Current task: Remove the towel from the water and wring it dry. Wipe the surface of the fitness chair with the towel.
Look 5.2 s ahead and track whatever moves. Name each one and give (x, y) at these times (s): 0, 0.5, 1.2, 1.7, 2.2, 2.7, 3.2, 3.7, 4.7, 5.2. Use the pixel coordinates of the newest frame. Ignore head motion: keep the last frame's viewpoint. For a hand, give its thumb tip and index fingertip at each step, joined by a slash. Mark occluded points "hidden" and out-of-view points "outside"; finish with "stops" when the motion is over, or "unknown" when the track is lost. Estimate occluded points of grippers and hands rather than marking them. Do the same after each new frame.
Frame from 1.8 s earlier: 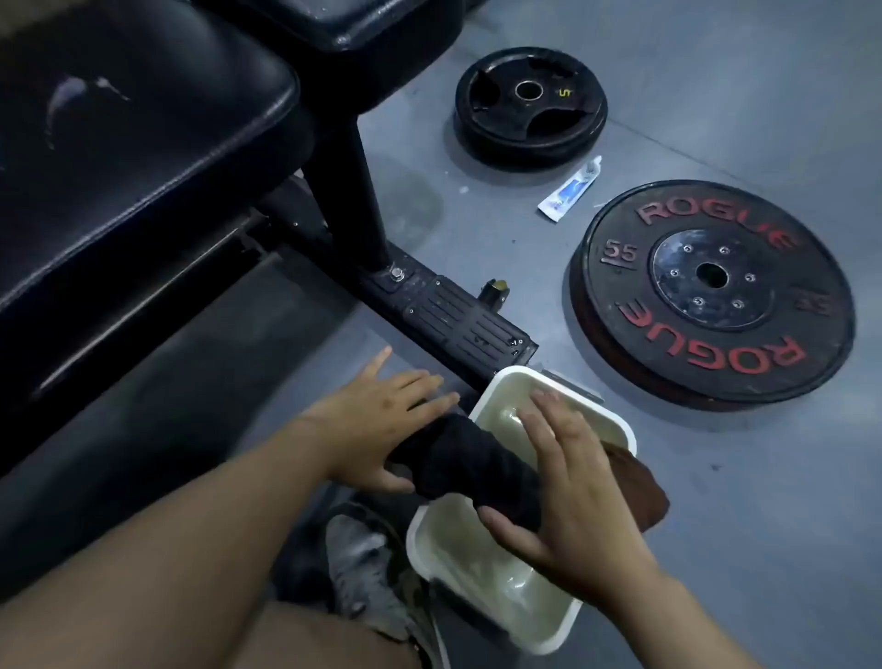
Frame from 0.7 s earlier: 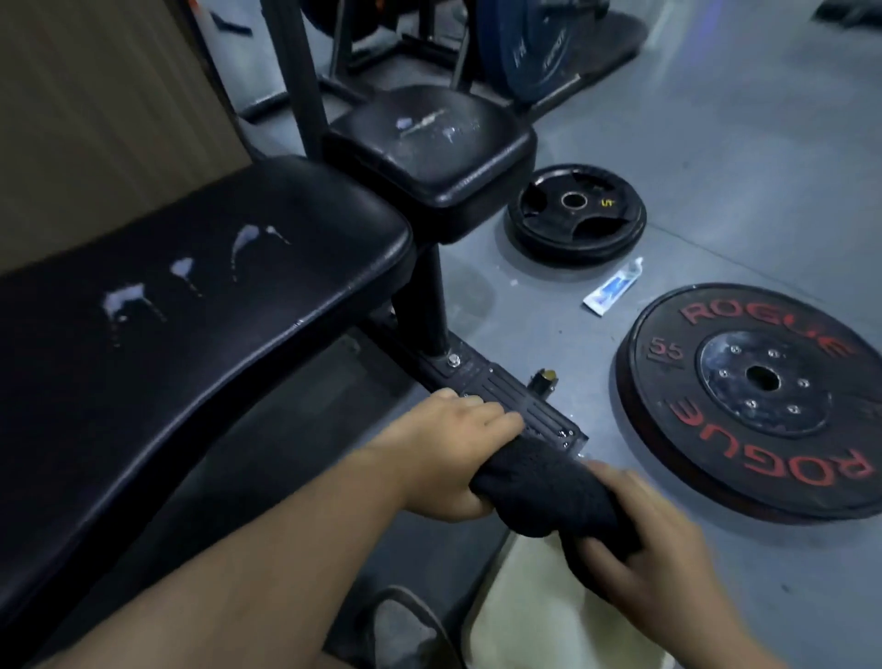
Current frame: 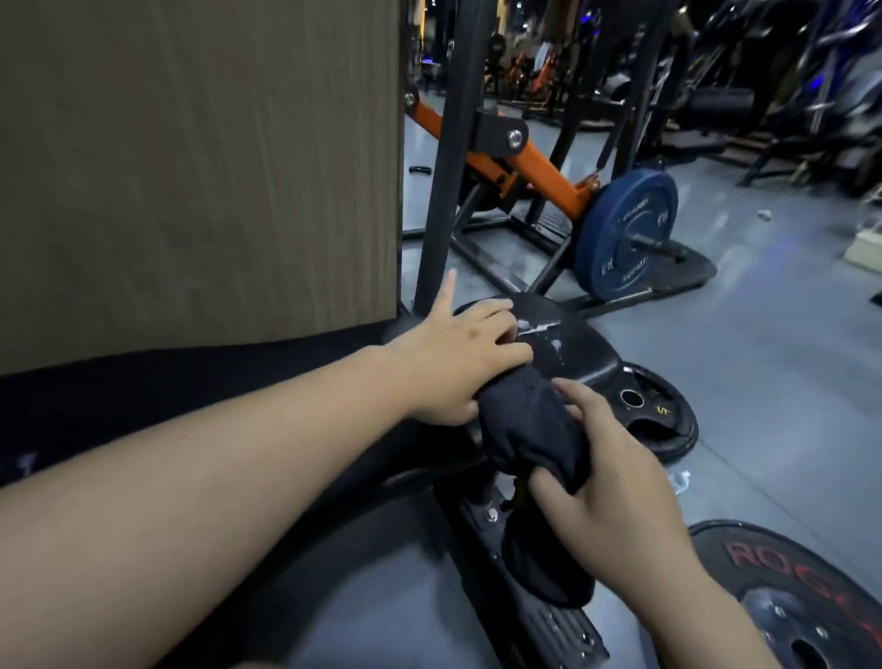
dark gray and yellow towel: (535, 441) (480, 385) (472, 405) (542, 388) (542, 369) (485, 353) (472, 344) (509, 343) (589, 395) (530, 371)
left hand: (475, 396)/(523, 354) (433, 356)/(478, 324) (428, 406)/(391, 334) (484, 411)/(447, 342) stops
right hand: (534, 476)/(548, 382) (468, 396)/(489, 350) (440, 367)/(441, 339) (523, 347)/(527, 318) (515, 333)/(528, 309) (465, 346)/(462, 318) (441, 294)/(446, 303) (474, 305)/(483, 293) (575, 368)/(599, 333) (511, 393)/(525, 353)

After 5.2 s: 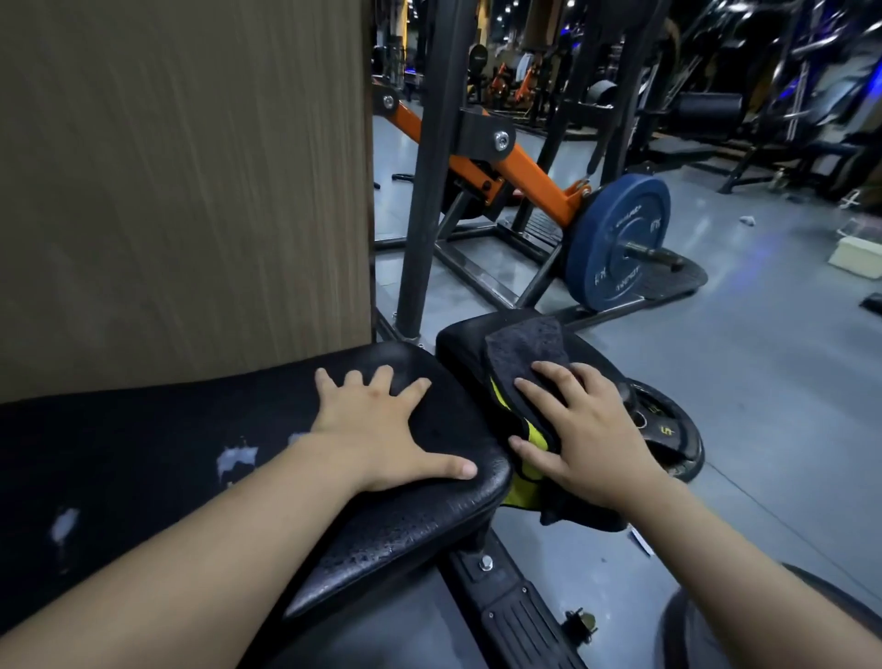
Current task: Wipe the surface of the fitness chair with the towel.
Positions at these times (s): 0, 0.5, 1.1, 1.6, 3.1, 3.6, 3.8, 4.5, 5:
dark gray and yellow towel: (531, 407) (473, 373) (446, 353) (445, 466) (170, 578) outside outside outside outside
left hand: (476, 465)/(427, 372) (445, 442)/(402, 368) (330, 488)/(297, 386) (274, 506)/(249, 402) outside outside outside unknown
right hand: (509, 437)/(523, 384) (438, 354)/(435, 326) (445, 373)/(442, 332) (386, 399)/(405, 361) (63, 510)/(140, 419) outside outside outside unknown

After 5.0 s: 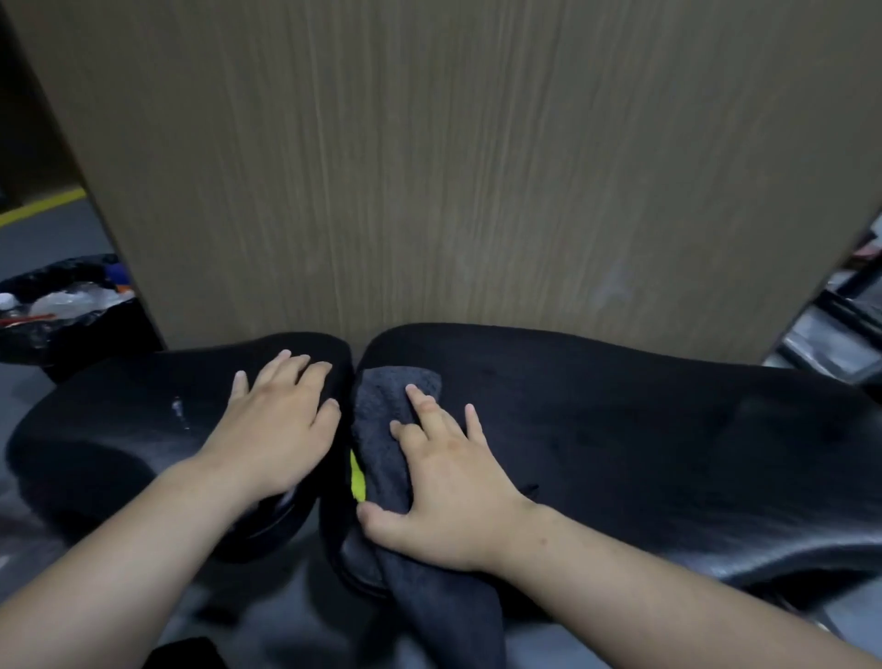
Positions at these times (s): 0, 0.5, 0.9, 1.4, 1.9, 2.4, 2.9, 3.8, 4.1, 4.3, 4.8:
dark gray and yellow towel: (397, 503) (606, 546) (791, 534) outside outside (791, 414) (614, 392) (526, 407) (526, 402) (506, 394) (411, 374)
left hand: (330, 393)/(326, 355) (527, 453)/(496, 404) (640, 476)/(592, 413) (715, 477)/(643, 413) (649, 431)/(590, 376) (586, 404)/(530, 359) (498, 394)/(455, 349) (445, 383)/(408, 344) (429, 388)/(395, 345) (416, 380)/(384, 340) (352, 369)/(326, 332)
right hand: (360, 503)/(394, 413) (571, 513)/(572, 428) (791, 524)/(764, 445) outside (844, 407)/(862, 382) (745, 356)/(762, 368) (568, 338)/(578, 339) (495, 343)/(490, 336) (486, 356)/(497, 313) (465, 341)/(473, 321) (390, 319)/(417, 333)

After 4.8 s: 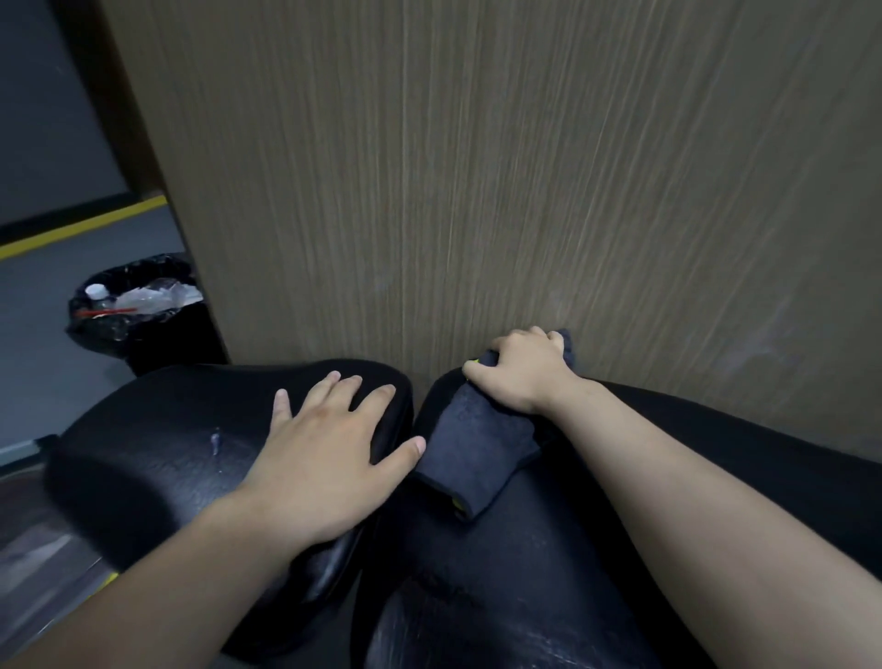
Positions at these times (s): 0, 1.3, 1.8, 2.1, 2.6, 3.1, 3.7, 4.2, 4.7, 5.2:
dark gray and yellow towel: (485, 430) (378, 549) outside outside outside outside outside outside (659, 520) (395, 486)
left hand: (419, 435)/(393, 373) (294, 466)/(311, 394) (365, 525)/(385, 446) (463, 592)/(482, 494) outside/(660, 562) outside/(782, 580) (799, 662)/(754, 559) (649, 587)/(619, 505) (457, 543)/(444, 470) (206, 529)/(208, 408)
right hand: (467, 360)/(497, 379) (315, 596)/(399, 441) outside/(442, 570) outside/(566, 631) outside outside outside outside (660, 607)/(647, 450) (337, 539)/(391, 396)

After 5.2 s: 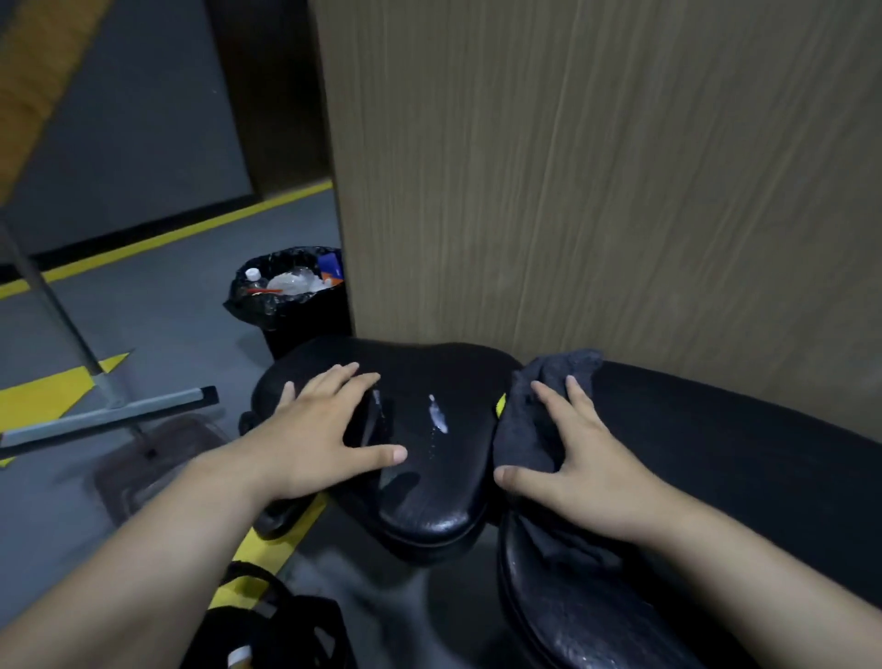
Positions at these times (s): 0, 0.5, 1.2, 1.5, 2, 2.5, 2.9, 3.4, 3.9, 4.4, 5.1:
dark gray and yellow towel: (537, 444) (523, 449) (337, 411) (309, 394) (395, 411) (422, 440) (373, 367) (339, 329) (389, 339) (452, 347) (426, 442)
left hand: (407, 449)/(380, 367) (400, 459)/(372, 360) (304, 465)/(257, 348) (296, 445)/(283, 363) (367, 441)/(394, 378) (381, 425)/(416, 370) (278, 371)/(279, 339) (291, 364)/(290, 329) (379, 381)/(350, 341) (386, 389)/(356, 349) (364, 423)/(345, 365)
right hand: (496, 476)/(530, 373) (498, 470)/(529, 357) (299, 409)/(360, 323) (274, 396)/(317, 322) (394, 411)/(441, 354) (439, 461)/(434, 370) (349, 368)/(388, 341) (298, 321)/(328, 317) (394, 334)/(415, 328) (467, 356)/(480, 328) (487, 498)/(439, 400)

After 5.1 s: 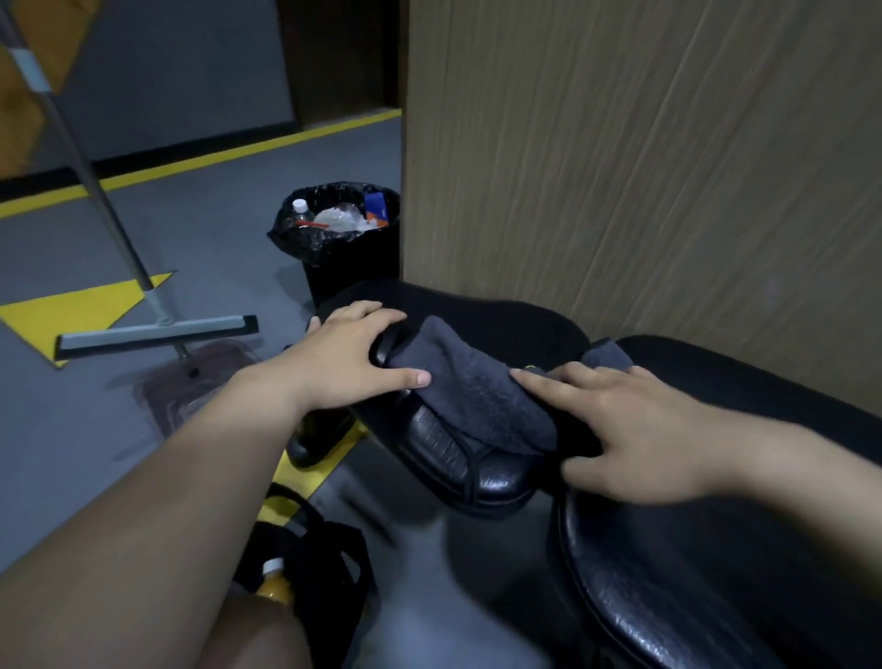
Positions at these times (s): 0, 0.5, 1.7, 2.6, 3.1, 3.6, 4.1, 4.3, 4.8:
dark gray and yellow towel: (496, 400) (483, 419) (369, 401) (350, 293) (434, 300) (544, 334) (563, 421) (545, 464) (553, 448)
left hand: (429, 372)/(405, 310) (417, 358)/(395, 297) (312, 300)/(306, 263) (380, 365)/(352, 331) (402, 395)/(381, 309) (406, 387)/(384, 312) (412, 386)/(384, 315) (417, 383)/(385, 318) (528, 447)/(554, 383)
right hand: (559, 465)/(512, 358) (525, 488)/(490, 384) (328, 445)/(368, 315) (314, 298)/(332, 284) (405, 291)/(417, 281) (515, 313)/(536, 310) (546, 421)/(580, 404) (523, 495)/(548, 398) (512, 486)/(575, 411)

